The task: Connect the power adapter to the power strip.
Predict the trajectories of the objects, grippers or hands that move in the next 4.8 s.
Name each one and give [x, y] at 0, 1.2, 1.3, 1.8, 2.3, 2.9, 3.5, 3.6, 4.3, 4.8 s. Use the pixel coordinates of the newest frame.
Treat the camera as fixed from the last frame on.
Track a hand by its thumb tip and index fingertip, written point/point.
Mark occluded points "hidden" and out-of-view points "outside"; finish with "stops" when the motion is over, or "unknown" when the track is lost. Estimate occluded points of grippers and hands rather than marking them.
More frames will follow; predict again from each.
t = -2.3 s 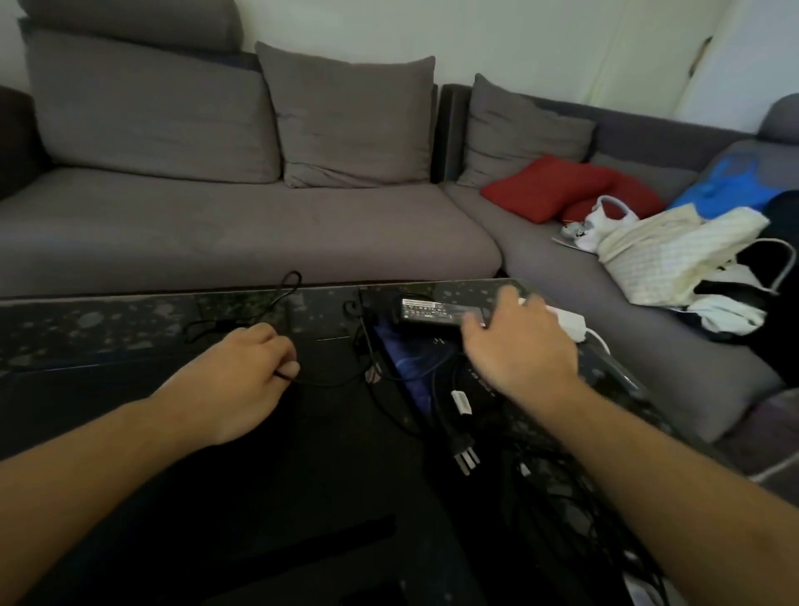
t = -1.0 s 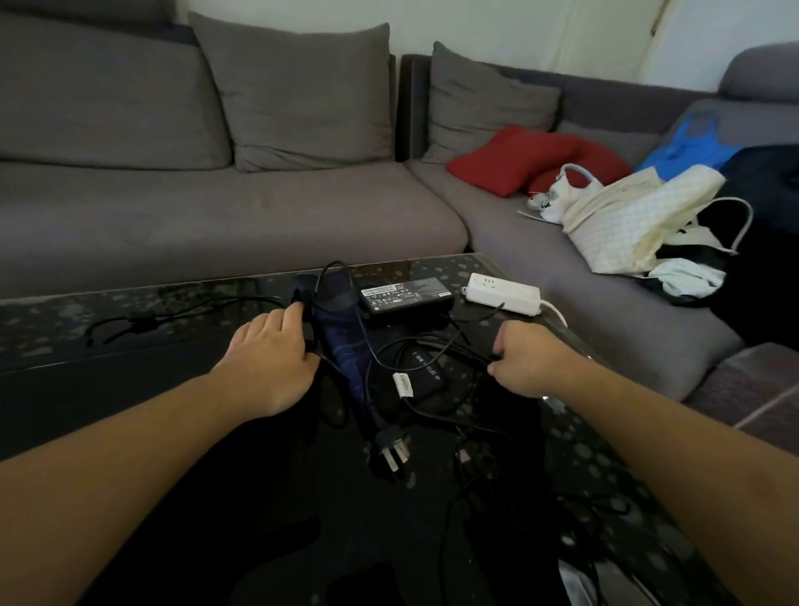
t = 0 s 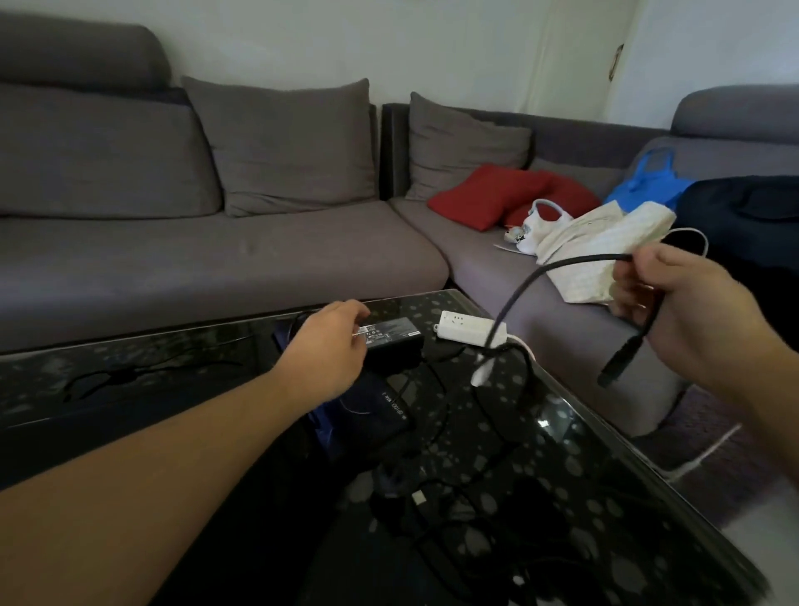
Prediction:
black power adapter brick: [378, 341] [262, 285] [216, 301] [233, 383] [267, 402] [206, 383] [159, 346] [157, 344] [156, 339] [164, 364]
black power cord with plug: [531, 281] [385, 318] [292, 345] [245, 515] [286, 518] [302, 494] [271, 501] [285, 497] [177, 545] [207, 605]
left hand: [363, 334]/[367, 307] [309, 332]/[282, 274] [265, 363]/[254, 302] [241, 465]/[263, 387] [264, 493]/[288, 376] [211, 472]/[219, 367] [192, 426]/[163, 318] [191, 422]/[157, 319] [167, 429]/[161, 323] [159, 437]/[171, 351]
right hand: [632, 255]/[627, 269] [409, 206]/[354, 158] [324, 241]/[237, 169] [259, 372]/[198, 290] [291, 370]/[350, 357] [322, 271]/[283, 252] [296, 306]/[214, 308] [300, 307]/[237, 312] [205, 332]/[170, 330] [200, 369]/[192, 377]

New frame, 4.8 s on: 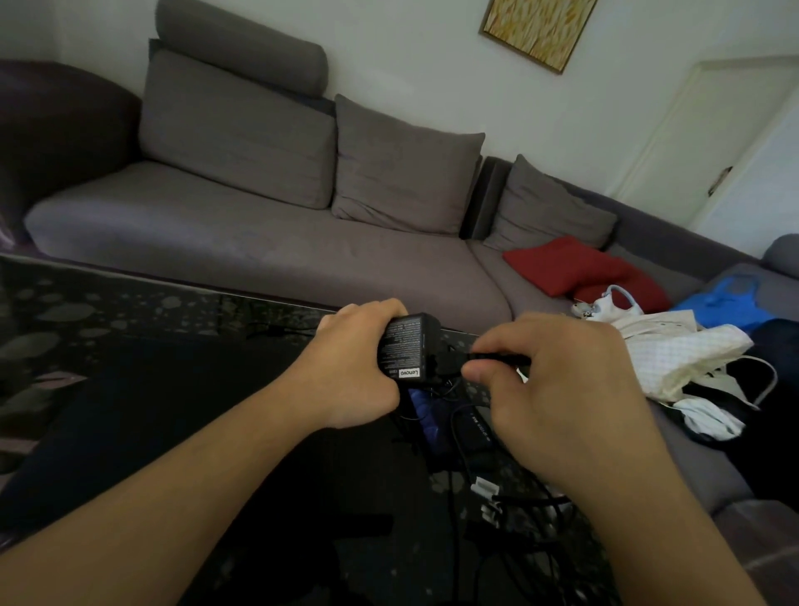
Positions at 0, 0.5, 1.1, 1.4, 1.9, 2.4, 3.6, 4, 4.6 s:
black power adapter brick: [402, 347] [404, 353] [424, 386] [474, 356] [509, 290] [465, 353] [468, 371] stops
black power cord with plug: [512, 497] [507, 500] [518, 511] [535, 503] [557, 457] [522, 453] [518, 453] [629, 455] [590, 467]
left hand: [392, 394]/[416, 341] [392, 407]/[412, 350] [423, 420]/[442, 362] [428, 403]/[424, 317] [453, 390]/[446, 348] [416, 364]/[421, 365] [435, 377]/[418, 353] [521, 428]/[534, 429] [525, 414]/[530, 381]
right hand: [466, 364]/[468, 369] [469, 369]/[476, 378] [440, 411]/[454, 396] [488, 375]/[512, 380] [522, 322]/[542, 320] [485, 362]/[484, 363] [549, 482]/[562, 483] [698, 383]/[697, 385] [578, 388]/[574, 391]

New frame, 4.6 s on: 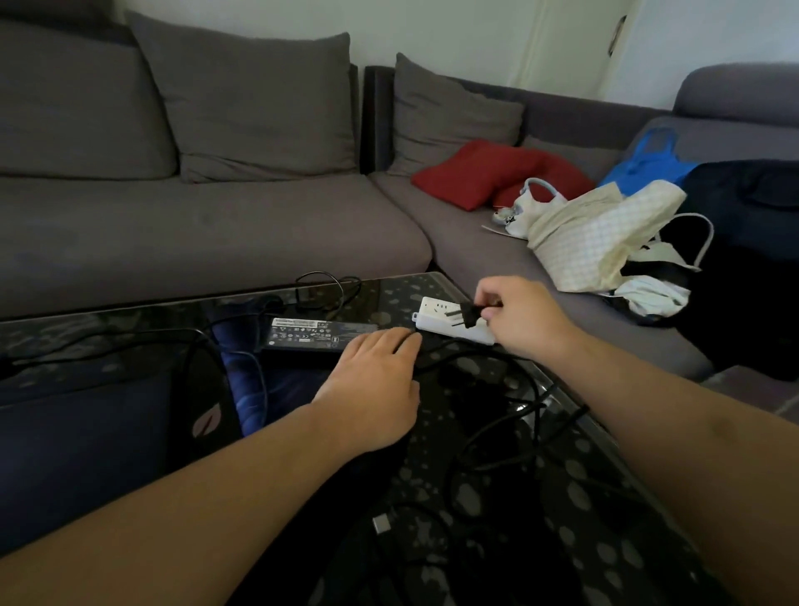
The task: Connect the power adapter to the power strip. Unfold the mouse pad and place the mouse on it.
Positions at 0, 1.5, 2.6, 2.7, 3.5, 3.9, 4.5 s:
black power cord with plug: [524, 412] [540, 385] [566, 418] [568, 422] [569, 417] [536, 401] [637, 349]
blue Spider-Man mouse pad: [277, 381] [277, 381] [277, 381] [277, 381] [277, 381] [277, 381] [263, 411]
left hand: [420, 373]/[422, 322] [419, 363]/[420, 354] [432, 339]/[427, 307] [433, 338]/[428, 310] [432, 337]/[427, 324] [401, 366]/[421, 342] [239, 420]/[247, 386]
right hand: [491, 312]/[486, 317] [456, 292]/[462, 293] [456, 306]/[463, 307] [453, 305]/[459, 304] [436, 316]/[445, 306] [445, 318]/[459, 314] [251, 517]/[300, 486]

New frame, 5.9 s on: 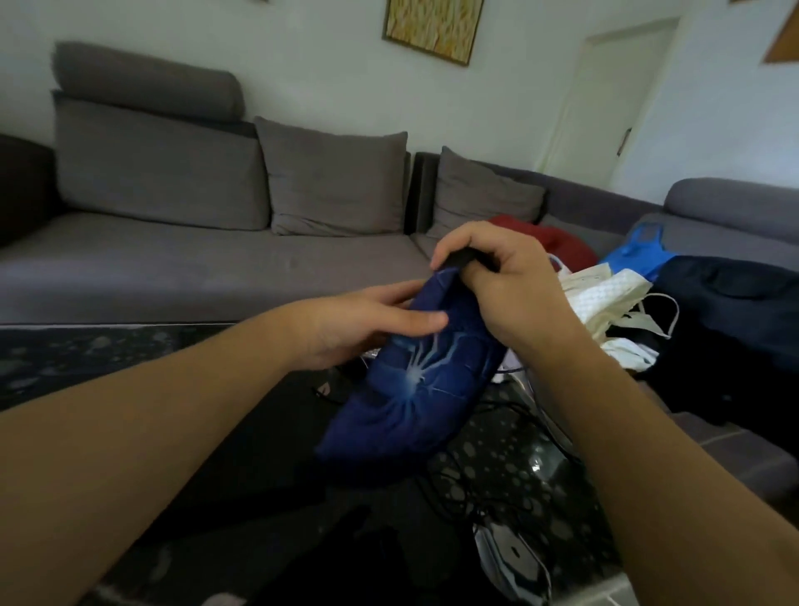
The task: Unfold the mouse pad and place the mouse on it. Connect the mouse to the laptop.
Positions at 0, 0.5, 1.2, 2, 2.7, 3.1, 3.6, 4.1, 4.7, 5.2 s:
blue Spider-Man mouse pad: [418, 372] [388, 397] [424, 405] [361, 389] [466, 524] [463, 514] [463, 522] stops
black and silver wired mouse: [512, 561] [512, 561] [512, 561] [503, 548] [512, 425] [497, 405] [480, 421] [509, 463] [488, 489] [500, 501]
thin black USB mouse cable: [456, 487] [456, 487] [447, 491] [438, 496] [457, 393] [433, 307] [432, 421] [409, 370] [417, 373] [417, 375]
left hand: [443, 329]/[457, 303] [404, 300]/[413, 303] [399, 374]/[395, 358] [328, 341]/[321, 334] [397, 498]/[392, 491] [408, 481]/[376, 457] [456, 467]/[470, 474] [419, 399]/[395, 347] [413, 403]/[431, 349] [418, 412]/[432, 368]
right hand: [464, 275]/[435, 266] [399, 375]/[383, 368] [471, 340]/[463, 347] [479, 543]/[473, 520] [495, 406]/[503, 386] [474, 386]/[480, 344] [468, 386]/[463, 412] [509, 434]/[503, 439] [469, 515]/[483, 465] [540, 500]/[553, 506]

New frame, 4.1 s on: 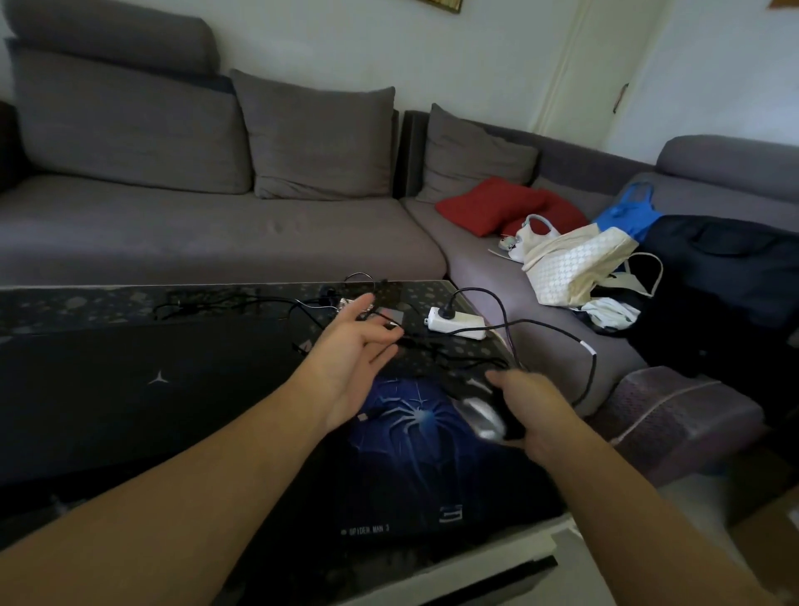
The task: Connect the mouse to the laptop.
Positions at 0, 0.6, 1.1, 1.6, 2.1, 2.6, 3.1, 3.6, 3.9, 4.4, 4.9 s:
black and silver wired mouse: [484, 410] [466, 436] [476, 447] [486, 444] [510, 456] stops
thin black USB mouse cable: [390, 325] [399, 330] [402, 332] [411, 335] [422, 325] [416, 333] [391, 313] [368, 342] [383, 317] [428, 367] [354, 339]
left hand: [392, 346]/[371, 298] [386, 351]/[405, 297] [392, 359]/[407, 318] [400, 360]/[414, 321] [407, 344]/[419, 290] [392, 313]/[403, 288] [375, 265]/[379, 274] [365, 300]/[356, 277] [357, 299]/[357, 276] [422, 368]/[412, 410] [343, 296]/[360, 295]
right hand: [483, 382]/[478, 387] [445, 458]/[461, 414] [514, 444]/[526, 449] [451, 438]/[474, 419] [403, 371]/[395, 361] [428, 350]/[419, 373] [425, 436]/[442, 390] [427, 427]/[447, 392] [421, 398]/[426, 377] [435, 376]/[422, 386] [458, 419]/[459, 412]

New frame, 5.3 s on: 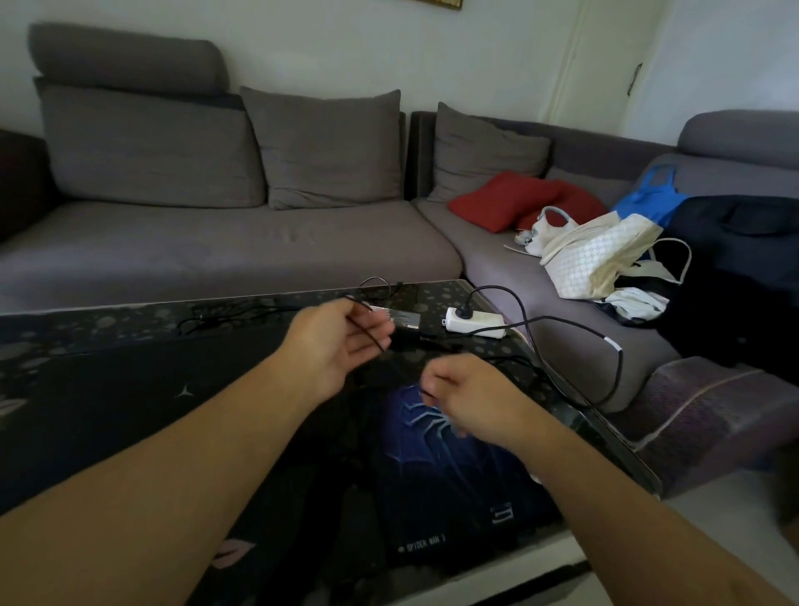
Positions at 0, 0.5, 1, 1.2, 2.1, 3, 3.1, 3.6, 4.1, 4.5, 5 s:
thin black USB mouse cable: [377, 344] [391, 352] [335, 325] [345, 356] [319, 338] [358, 334] [353, 339] [329, 323] [346, 338] [321, 348] [324, 348]
left hand: [357, 310]/[370, 311] [384, 334]/[407, 338] [308, 289]/[322, 287] [334, 314]/[360, 320] [310, 270]/[323, 299] [366, 309]/[392, 322] [366, 304]/[390, 314] [288, 299]/[299, 323] [356, 354]/[365, 362] [308, 347]/[308, 325] [308, 341]/[324, 338]
right hand: [435, 390]/[435, 410] [383, 370]/[372, 362] [472, 406]/[483, 430] [443, 405]/[432, 384] [465, 407]/[473, 406] [358, 347]/[364, 345] [344, 360]/[351, 369] [438, 344]/[427, 351] [357, 375]/[335, 327] [329, 349]/[319, 347] [332, 348]/[323, 346]

